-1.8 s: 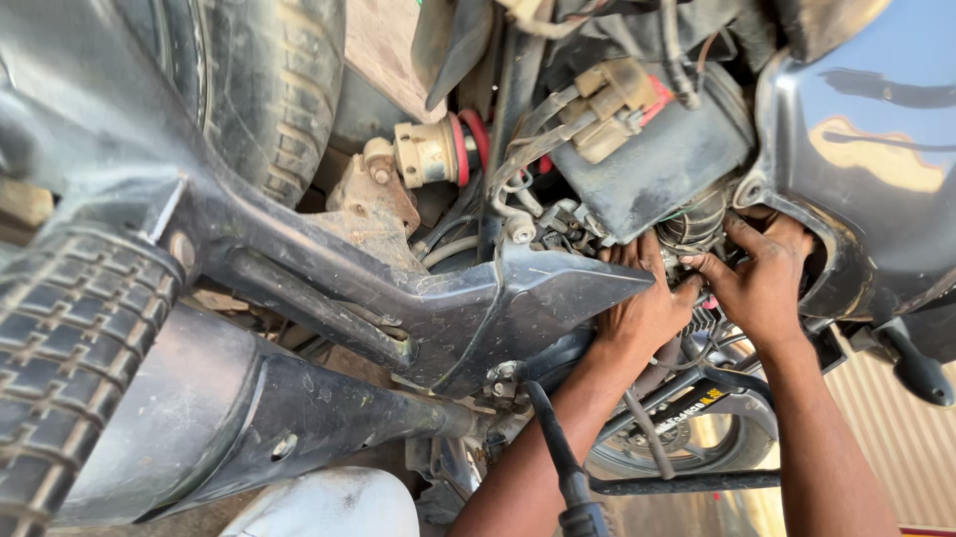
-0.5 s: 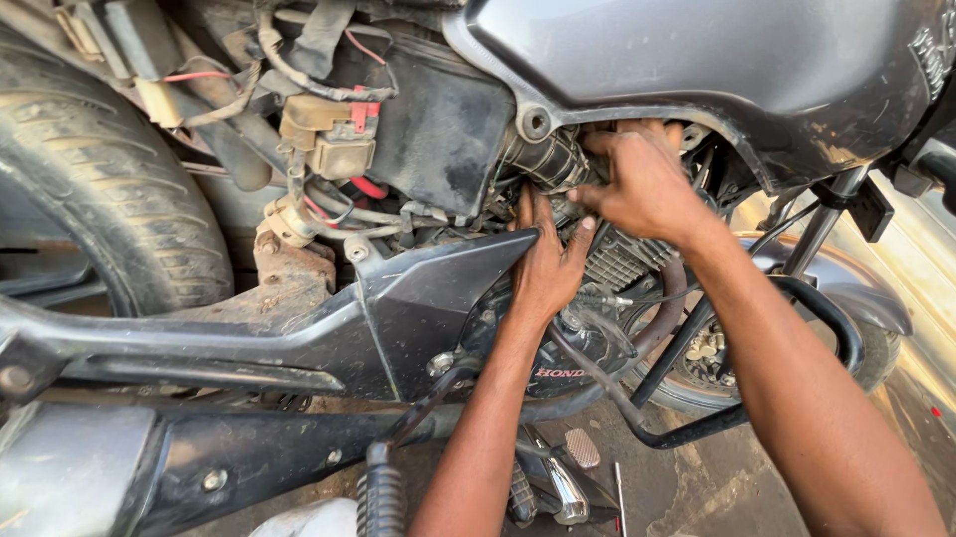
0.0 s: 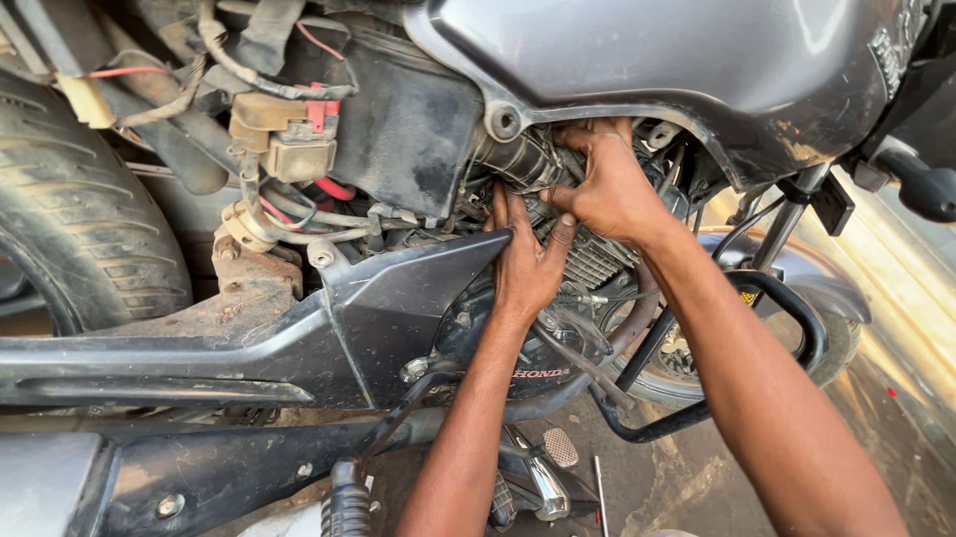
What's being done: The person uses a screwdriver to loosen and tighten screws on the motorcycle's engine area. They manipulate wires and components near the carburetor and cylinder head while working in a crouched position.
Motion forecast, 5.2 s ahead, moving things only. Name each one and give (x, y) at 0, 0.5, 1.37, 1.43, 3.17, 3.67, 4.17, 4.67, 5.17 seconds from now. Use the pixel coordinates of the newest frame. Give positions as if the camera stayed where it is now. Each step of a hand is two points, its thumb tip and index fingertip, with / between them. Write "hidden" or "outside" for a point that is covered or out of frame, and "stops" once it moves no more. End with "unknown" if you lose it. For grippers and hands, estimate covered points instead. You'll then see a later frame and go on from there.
screwdriver with green handle and yellow shaft: hidden hidden hidden hidden hidden hidden (672, 304) (625, 207) (607, 198)
left hand: (575, 222)/(511, 177) (571, 227)/(509, 176) (562, 228)/(514, 174) (560, 226)/(515, 173) (421, 197)/(381, 161) (440, 221)/(401, 189) (495, 224)/(470, 197) (498, 224)/(482, 200) (505, 221)/(487, 199)
right hand: (545, 200)/(553, 142) (544, 213)/(562, 145) (549, 197)/(579, 167) (551, 197)/(580, 168) outside outside (700, 342)/(679, 299) (643, 226)/(628, 198) (626, 211)/(606, 205)

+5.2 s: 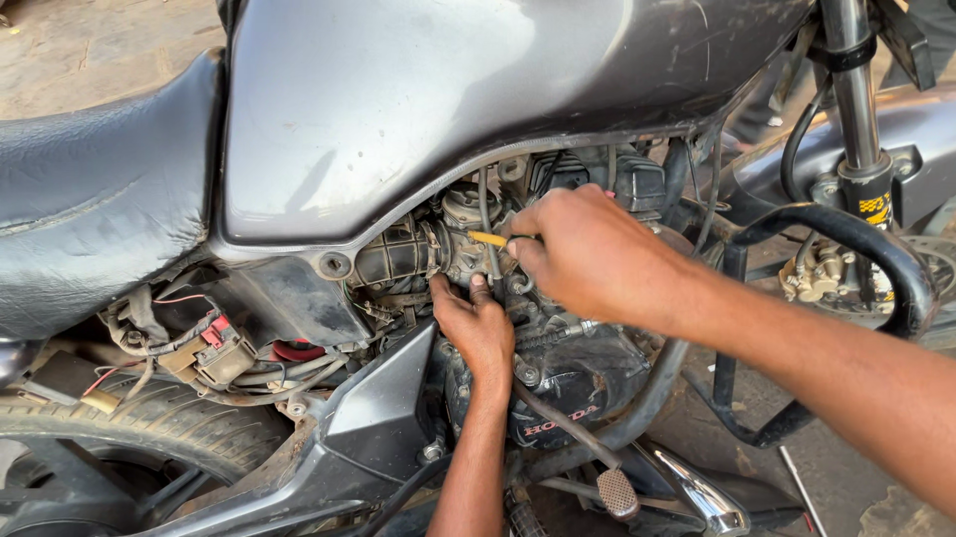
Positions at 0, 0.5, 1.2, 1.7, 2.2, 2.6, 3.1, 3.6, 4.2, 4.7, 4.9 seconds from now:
screwdriver with green handle and yellow shaft: (511, 243) (517, 242) (513, 244) (508, 244) (512, 243) (512, 241) (468, 232) (463, 212) (460, 213) (456, 221) (454, 225)
left hand: (479, 277)/(458, 264) (477, 277)/(449, 259) (480, 276)/(456, 260) (481, 279)/(426, 282) (483, 275)/(429, 280) (482, 273)/(429, 278) (482, 267)/(431, 266) stops
right hand: (527, 250)/(521, 245) (527, 238)/(531, 254) (516, 240)/(523, 243) (504, 253)/(516, 258) (519, 256)/(528, 258) (512, 250)/(524, 256) (494, 258)/(485, 233) (478, 237)/(467, 201) (478, 229)/(447, 205) stops

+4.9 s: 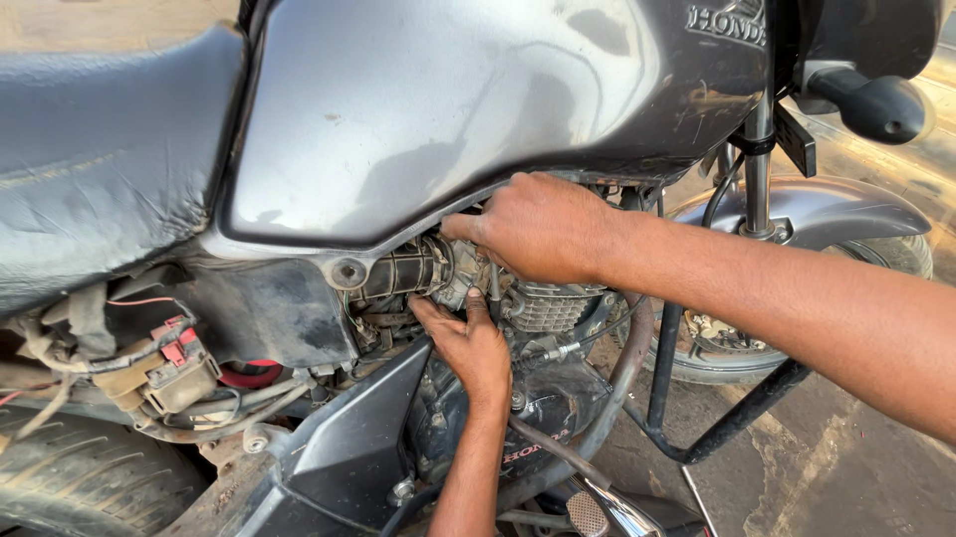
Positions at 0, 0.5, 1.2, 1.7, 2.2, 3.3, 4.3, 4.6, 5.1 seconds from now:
screwdriver with green handle and yellow shaft: (474, 238) (468, 246) (472, 248) (476, 243) (478, 237) (457, 332) (461, 325) (459, 313) (431, 301)
left hand: (475, 292)/(414, 284) (481, 294)/(420, 275) (466, 282)/(425, 260) (464, 287)/(421, 263) (470, 280)/(423, 263) (495, 333)/(432, 307) (515, 337)/(457, 305) (510, 333)/(465, 304) (444, 332)/(442, 322)
right hand: (489, 240)/(451, 224) (488, 265)/(468, 235) (480, 268)/(463, 234) (485, 266)/(468, 232) (486, 256)/(475, 225) (482, 386)/(487, 346) (473, 354)/(469, 347) (471, 347)/(472, 341) (470, 330)/(467, 321)

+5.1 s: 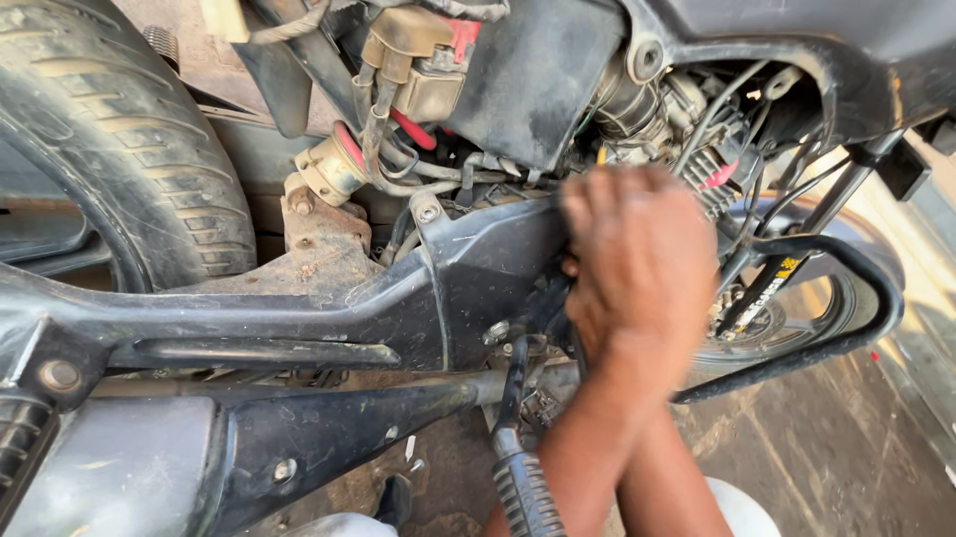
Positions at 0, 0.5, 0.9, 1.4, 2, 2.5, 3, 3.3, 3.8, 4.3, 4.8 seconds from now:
screwdriver with green handle and yellow shaft: (605, 173) (792, 231) (869, 354) (868, 358) (843, 335) (759, 315) (664, 216) (645, 212) stops
left hand: (662, 195)/(650, 188) (784, 226)/(781, 233) (828, 290)/(835, 275) (814, 325)/(822, 311) (813, 256)/(793, 231) (745, 227)/(750, 247) (679, 219)/(657, 225) (656, 221)/(640, 215) (661, 217)/(651, 199) (647, 215)/(650, 202) (641, 213)/(646, 199)
right hand: (602, 226)/(596, 218) (731, 314)/(720, 313) (834, 386)/(840, 351) (859, 375)/(882, 341) (838, 360)/(861, 332) (781, 334)/(752, 327) (660, 263)/(646, 246) (634, 258)/(634, 234) (632, 269)/(638, 257) (640, 272)/(651, 237) (650, 256)/(662, 222)

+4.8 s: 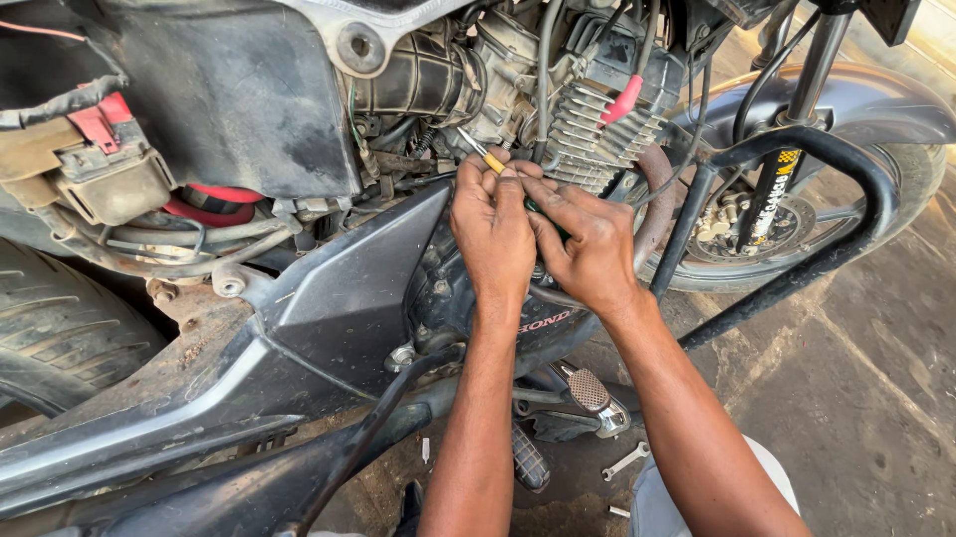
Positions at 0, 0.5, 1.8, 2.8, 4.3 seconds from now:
screwdriver with green handle and yellow shaft: (505, 173) (498, 163) (452, 152) (451, 166) (430, 166)
left hand: (508, 172)/(511, 154) (506, 168)/(509, 152) (465, 191)/(471, 196) (396, 69)/(396, 31) (423, 50)/(415, 42)
right hand: (532, 217)/(527, 178) (533, 209)/(521, 181) (471, 189)/(466, 139) (457, 201)/(459, 161) (433, 200)/(439, 164)

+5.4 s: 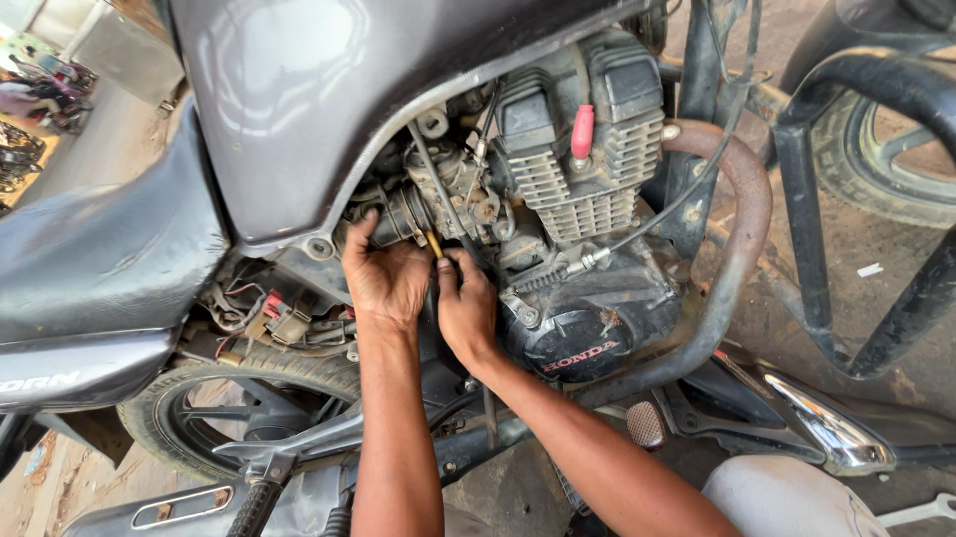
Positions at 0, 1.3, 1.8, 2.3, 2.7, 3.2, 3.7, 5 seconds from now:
screwdriver with green handle and yellow shaft: (438, 251) (432, 247) (425, 267) (436, 319) (509, 306) (542, 274) (529, 282) (507, 296)
left hand: (372, 214)/(381, 200) (372, 210)/(378, 200) (369, 227)/(386, 217) (359, 228)/(385, 217) (362, 225)/(388, 215) (355, 229)/(369, 217) (378, 269)/(364, 257) (369, 206)/(377, 228)
right hand: (445, 262)/(442, 257) (436, 253)/(435, 255) (429, 273)/(427, 279) (438, 316)/(438, 327) (502, 302)/(504, 313) (546, 280)/(545, 289) (534, 284)/(533, 297) (504, 295)/(504, 307)

